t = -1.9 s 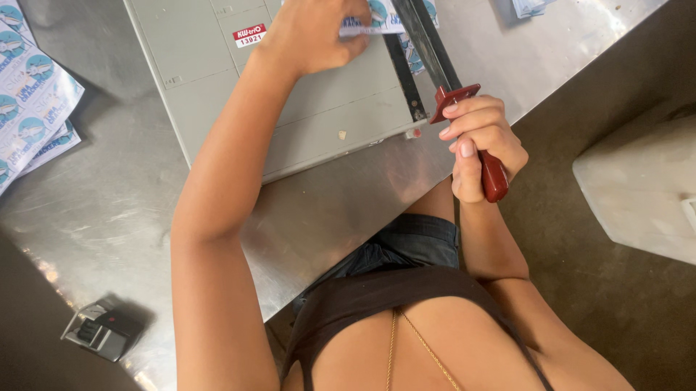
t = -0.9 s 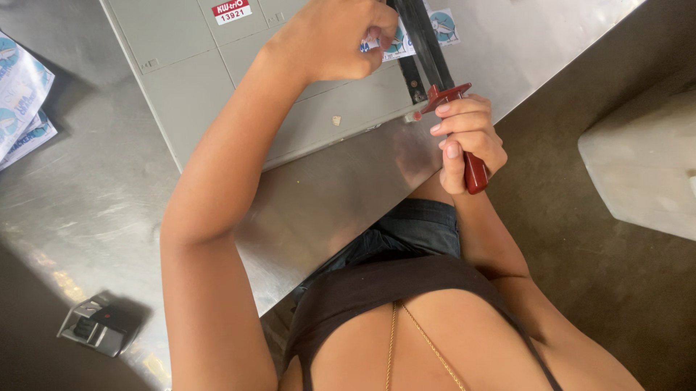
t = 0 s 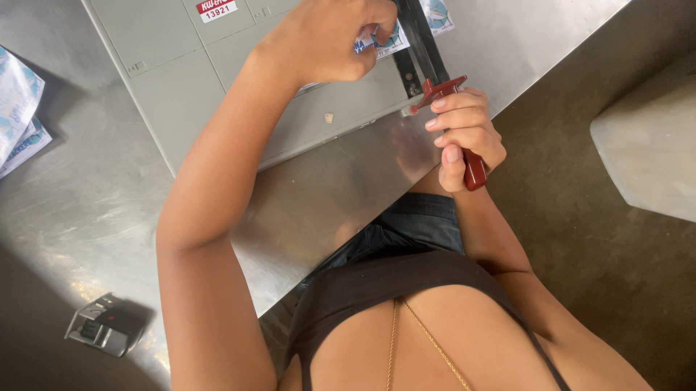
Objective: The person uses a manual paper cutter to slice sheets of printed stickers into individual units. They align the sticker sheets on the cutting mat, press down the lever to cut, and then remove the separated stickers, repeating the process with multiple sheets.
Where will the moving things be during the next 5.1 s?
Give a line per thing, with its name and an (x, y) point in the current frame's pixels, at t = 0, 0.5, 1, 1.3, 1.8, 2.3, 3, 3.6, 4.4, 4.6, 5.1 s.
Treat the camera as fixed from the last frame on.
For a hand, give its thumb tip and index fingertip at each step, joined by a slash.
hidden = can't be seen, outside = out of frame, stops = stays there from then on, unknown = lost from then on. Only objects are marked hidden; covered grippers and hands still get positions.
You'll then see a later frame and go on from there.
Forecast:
strip of printed stickers: (381, 43) (383, 46) (385, 43) (385, 42) (384, 47) (385, 45) (386, 44) (385, 43) (389, 56) (370, 53) (395, 48)
left hand: (366, 54)/(376, 42) (366, 60)/(373, 49) (372, 56)/(384, 26) (374, 55)/(384, 25) (374, 59)/(380, 32) (373, 58)/(380, 32) (377, 53)/(383, 28) (377, 56)/(382, 25) (382, 64)/(389, 37) (353, 62)/(352, 33) (388, 53)/(372, 29)
right hand: (449, 145)/(444, 141) (461, 165)/(443, 147) (462, 151)/(448, 146) (452, 146)/(446, 146) (463, 154)/(447, 145) (453, 148)/(444, 146) (444, 147)/(441, 144) (442, 145)/(440, 144) (465, 129)/(455, 134) (465, 130)/(455, 133) (456, 132)/(448, 135)

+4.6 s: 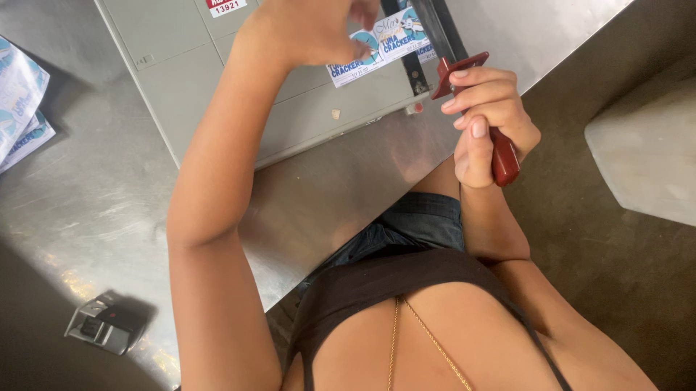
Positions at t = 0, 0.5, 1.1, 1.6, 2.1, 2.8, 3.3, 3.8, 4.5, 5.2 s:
paper cutter lever with red handle: (454, 56) (446, 62) (442, 71) (440, 72) (440, 74) (418, 57) stops
strip of printed stickers: (378, 46) (404, 40) (406, 42) (405, 37) (397, 37) (385, 39) (374, 48) (374, 50) (319, 29) hidden
small bunch of cut stickers: hidden hidden hidden hidden hidden (468, 90) (500, 99) (454, 51) (381, 29) (338, 33)
left hand: (361, 55)/(361, 26) (396, 46)/(380, 22) (394, 51)/(375, 25) (391, 45)/(378, 22) (388, 43)/(373, 20) (387, 48)/(373, 19) (364, 82)/(356, 34) (364, 83)/(361, 29) (320, 68)/outside (304, 45)/outside
right hand: (474, 121)/(463, 125) (465, 124)/(456, 127) (456, 132)/(451, 134) (449, 132)/(448, 135) (437, 139)/(457, 119) (495, 111)/(484, 102) (502, 99)/(541, 70) (462, 52)/(480, 34) (384, 28)/(401, 5) (331, 39)/outside

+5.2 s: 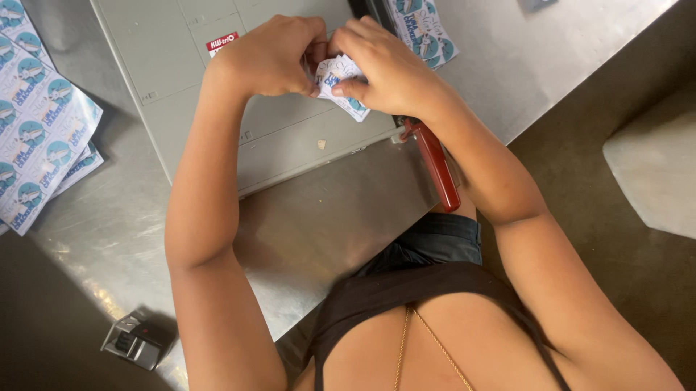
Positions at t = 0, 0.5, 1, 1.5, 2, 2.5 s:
small bunch of cut stickers: (344, 85) (420, 51) (456, 66) (427, 22) (435, 55) (427, 29)
left hand: (315, 96)/(312, 60) (323, 12)/outside (318, 23)/outside (315, 34)/outside (309, 28)/(286, 8) (308, 33)/(287, 6)
right hand: (338, 89)/(337, 55) (410, 42)/(434, 0) (443, 96)/(478, 59) (419, 49)/(436, 9) (435, 85)/(450, 44) (432, 57)/(439, 25)

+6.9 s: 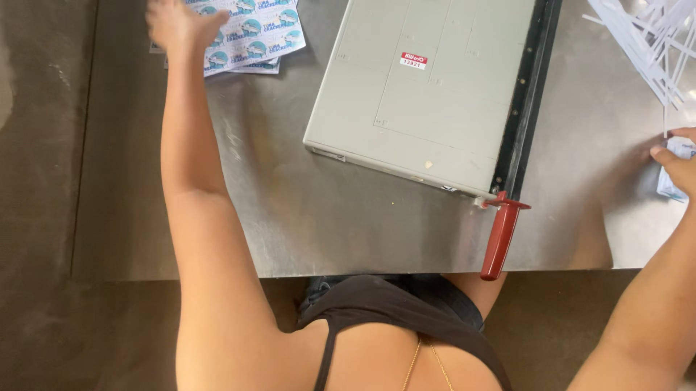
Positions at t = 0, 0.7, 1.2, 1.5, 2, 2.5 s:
paper cutter lever with red handle: (520, 147) (520, 147) (517, 165) (514, 172) (597, 163) (656, 104)
small bunch of cut stickers: (676, 168) (691, 160) stops
full sheet of printed stickers: hidden (223, 25) (322, 14) (442, 93) (453, 114) (518, 94)
right hand: (637, 126)/(658, 115) (550, 225)/(567, 192) (479, 236)/(484, 231) (478, 246)/(483, 240) (580, 217)/(575, 210) (676, 154)/(654, 167)

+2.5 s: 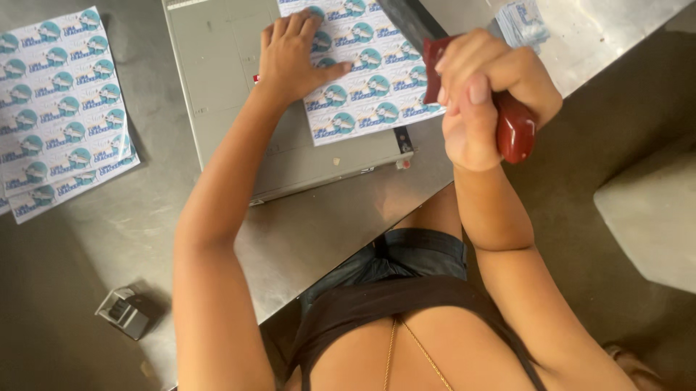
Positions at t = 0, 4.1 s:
full sheet of printed stickers: (364, 56) (369, 74)
left hand: (346, 73)/(312, 21) (330, 92)/(312, 27)
right hand: (475, 85)/(472, 99) (493, 90)/(492, 97)

